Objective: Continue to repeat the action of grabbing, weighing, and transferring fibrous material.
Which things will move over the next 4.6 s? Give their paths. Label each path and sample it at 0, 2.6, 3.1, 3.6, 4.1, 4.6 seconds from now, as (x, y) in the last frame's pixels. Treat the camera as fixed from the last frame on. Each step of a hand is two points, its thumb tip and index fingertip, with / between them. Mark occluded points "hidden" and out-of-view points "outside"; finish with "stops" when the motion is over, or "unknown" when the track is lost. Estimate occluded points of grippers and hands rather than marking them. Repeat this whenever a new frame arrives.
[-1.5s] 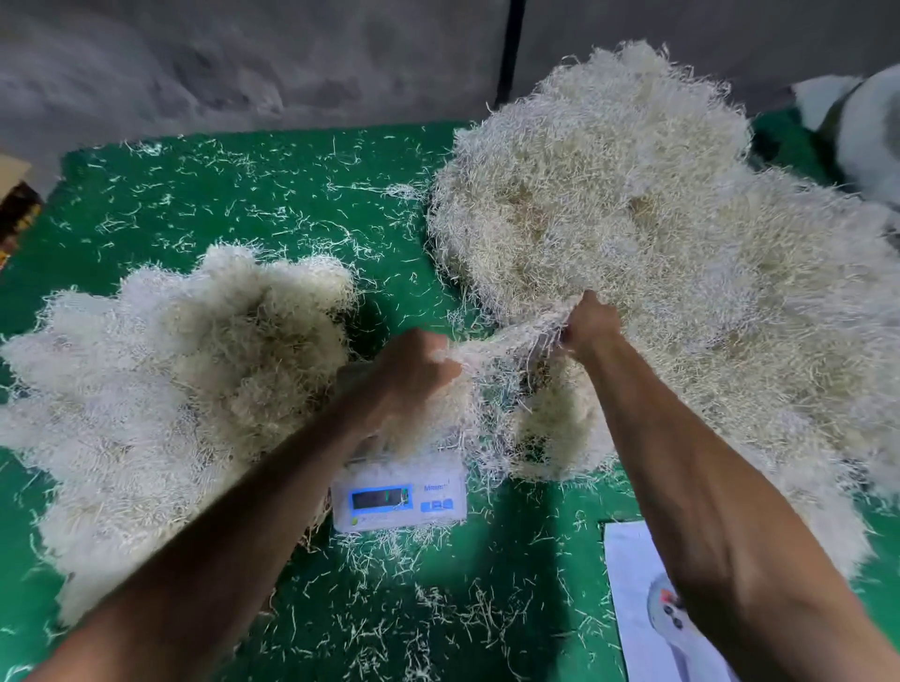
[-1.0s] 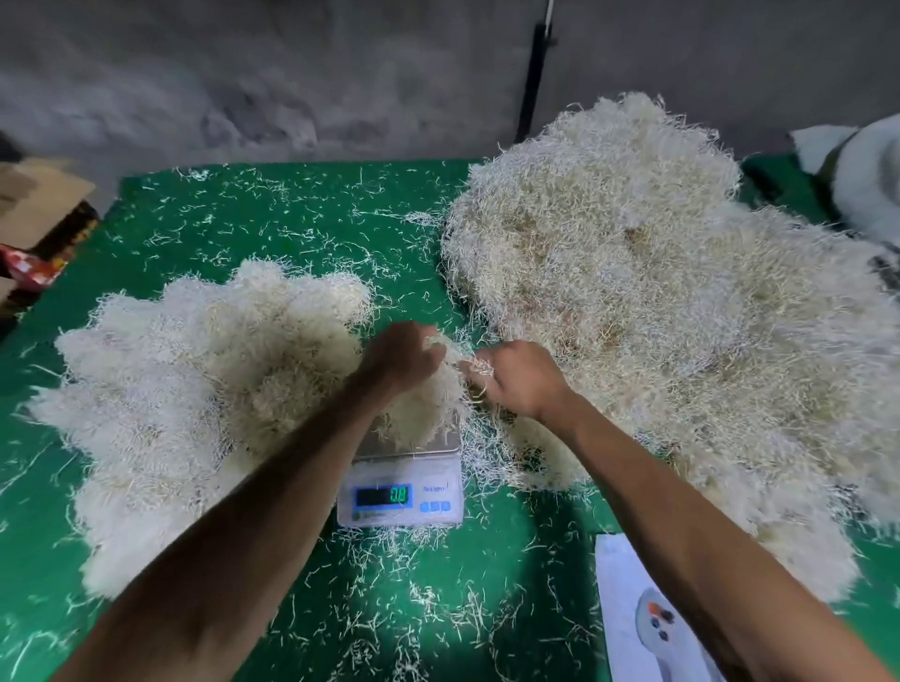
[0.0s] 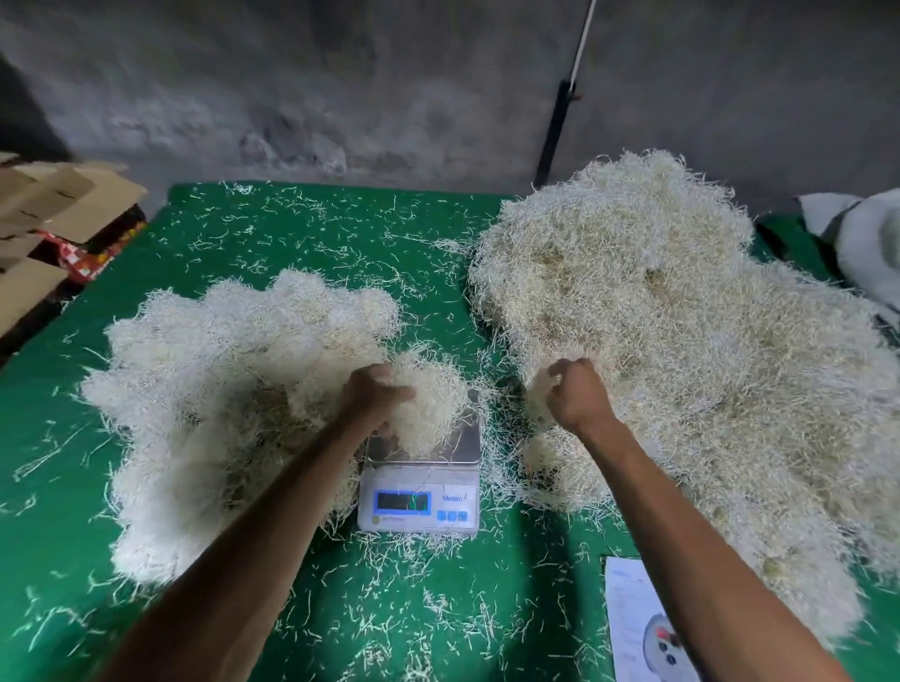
clump of pale shredded fiber: (423, 402) (230, 358) (146, 373) (81, 392) (146, 353) hidden
left hand: (414, 394)/(390, 369) (258, 339)/(272, 339) (134, 358)/(197, 365) (37, 348)/(124, 346) (127, 389)/(200, 381) (362, 343)/(408, 360)
right hand: (553, 394)/(549, 373) (222, 372)/(218, 341) (120, 364)/(119, 332) (21, 410)/(29, 370) (126, 340)/(148, 319) (420, 367)/(423, 351)

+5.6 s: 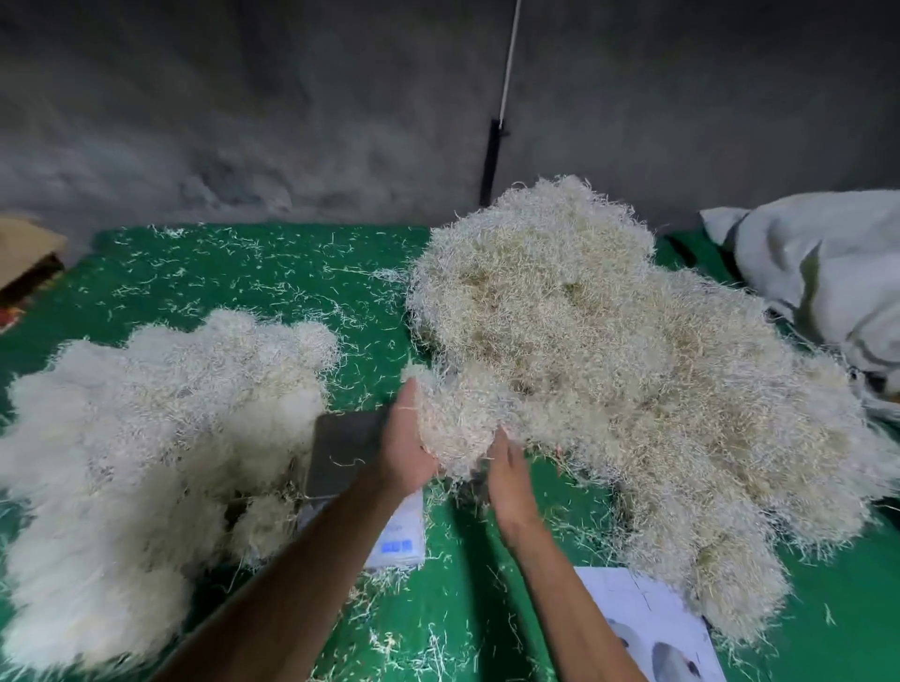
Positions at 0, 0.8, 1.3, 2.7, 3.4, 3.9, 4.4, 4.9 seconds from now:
clump of pale shredded fiber: (458, 418) (332, 385) (313, 396) (355, 443) (355, 443) (378, 422) (407, 461) (322, 436)
left hand: (438, 402)/(438, 395) (282, 343)/(306, 363) (303, 425)/(293, 366) (271, 570)/(289, 564) (283, 468)/(271, 469) (378, 382)/(349, 386) (399, 420)/(381, 413) (301, 414)/(338, 423)
right hand: (493, 429)/(475, 441) (375, 349)/(385, 338) (324, 345)/(362, 337) (402, 538)/(383, 543) (406, 437)/(429, 427) (376, 371)/(376, 394) (498, 344)/(493, 355) (502, 384)/(517, 386)

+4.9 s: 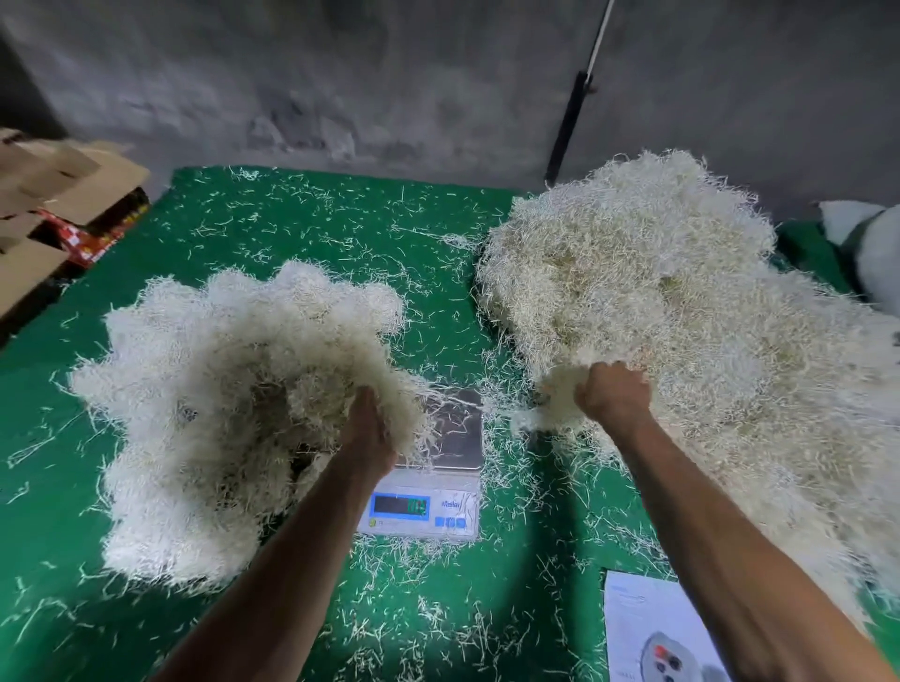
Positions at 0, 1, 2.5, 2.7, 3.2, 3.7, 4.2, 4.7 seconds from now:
clump of pale shredded fiber: (391, 408) (426, 416) (419, 407) (441, 403) (423, 321) (355, 339) (285, 403) (292, 408)
left hand: (375, 386)/(408, 399) (404, 406)/(388, 402) (408, 378)/(404, 362) (425, 381)/(430, 381) (418, 348)/(434, 344) (330, 308)/(384, 318) (252, 406)/(277, 421) (294, 440)/(341, 446)
right hand: (579, 381)/(595, 385) (510, 379)/(515, 374) (444, 393)/(438, 415) (444, 363)/(479, 386) (434, 292)/(431, 284) (343, 342)/(343, 313) (286, 429)/(317, 451) (338, 409)/(327, 429)

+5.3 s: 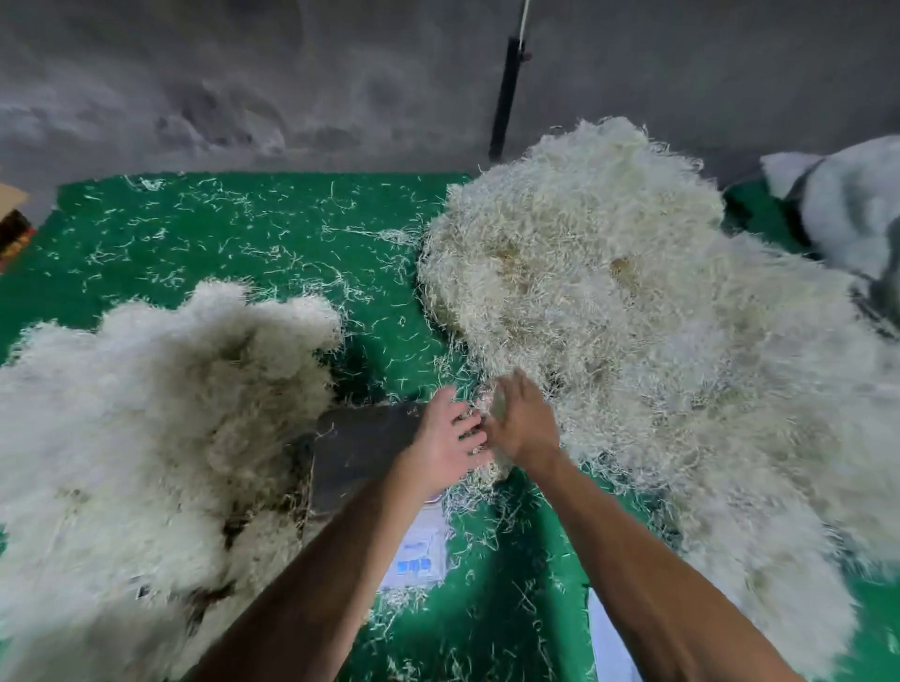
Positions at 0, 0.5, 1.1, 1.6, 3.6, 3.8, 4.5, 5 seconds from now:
clump of pale shredded fiber: hidden (500, 487) (487, 502) (493, 475) (364, 240) (388, 263) (360, 355) (385, 425)
left hand: (458, 386)/(469, 412) (500, 461)/(492, 438) (478, 461)/(477, 474) (502, 435)/(510, 452) (312, 219)/(334, 249) (344, 217)/(353, 267) unknown
right hand: (482, 413)/(504, 373) (530, 467)/(517, 470) (514, 462)/(512, 487) (506, 483)/(494, 452) (578, 404)/(578, 407) (523, 340)/(537, 356) (318, 386)/(380, 322) (395, 465)/(398, 425)

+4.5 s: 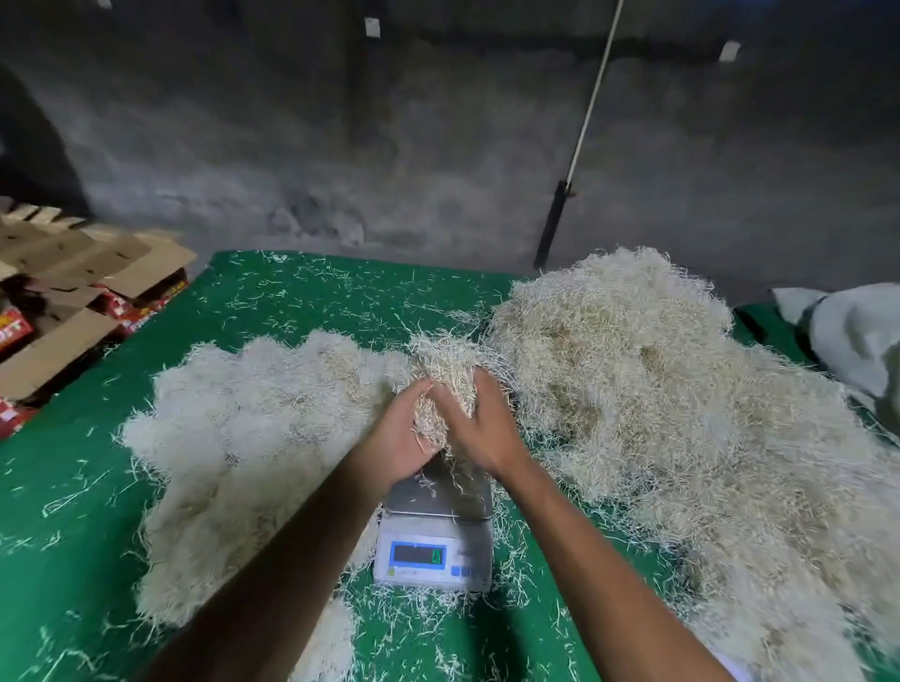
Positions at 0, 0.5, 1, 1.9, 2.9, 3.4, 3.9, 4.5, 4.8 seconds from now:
clump of pale shredded fiber: (447, 387) (447, 455) (454, 462) (454, 462) (454, 462) (438, 453) (492, 478) (498, 460) (464, 475)
heap of rolled fiber balls: (253, 464) (253, 464) (253, 464) (247, 460) (232, 441) (237, 449) stops
right hand: (441, 387)/(475, 358) (459, 479)/(464, 448) (380, 468)/(402, 423) (322, 429)/(370, 428) (347, 407)/(358, 406) (432, 441)/(465, 441) (541, 411)/(548, 422) (507, 388)/(524, 407) (568, 411)/(566, 417)

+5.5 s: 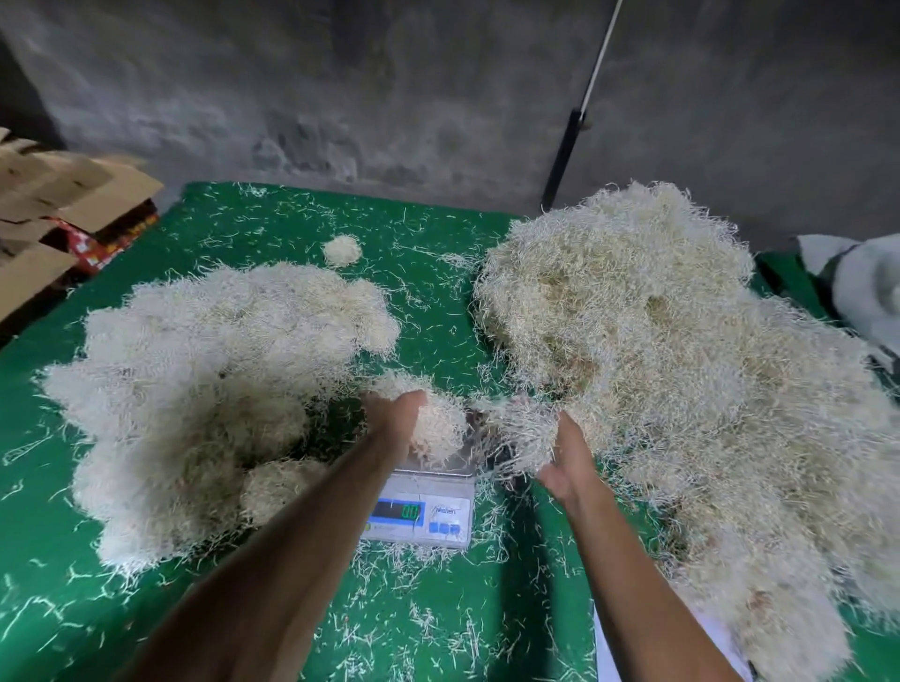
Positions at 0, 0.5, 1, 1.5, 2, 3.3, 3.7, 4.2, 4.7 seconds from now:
clump of pale shredded fiber: (423, 419) (426, 414) (408, 418) (408, 418) (408, 418) (414, 412) (408, 417) (388, 428) (388, 428)
small tuft of loose fiber: (523, 433) (526, 462) (506, 489) (521, 497) (511, 425) hidden hidden hidden hidden
left hand: (426, 402)/(378, 406) (421, 393)/(379, 408) (378, 443)/(369, 452) (356, 473)/(351, 477) (361, 471)/(358, 477) (408, 384)/(405, 388) (400, 380)/(387, 386) (364, 434)/(359, 428) (340, 438)/(339, 442)
right hand: (547, 408)/(534, 411) (506, 455)/(526, 476) (499, 447)/(498, 487) (508, 474)/(514, 466) (461, 492)/(462, 489) (525, 357)/(520, 365) (521, 372)/(537, 389) (473, 439)/(481, 463) (441, 461)/(445, 475)

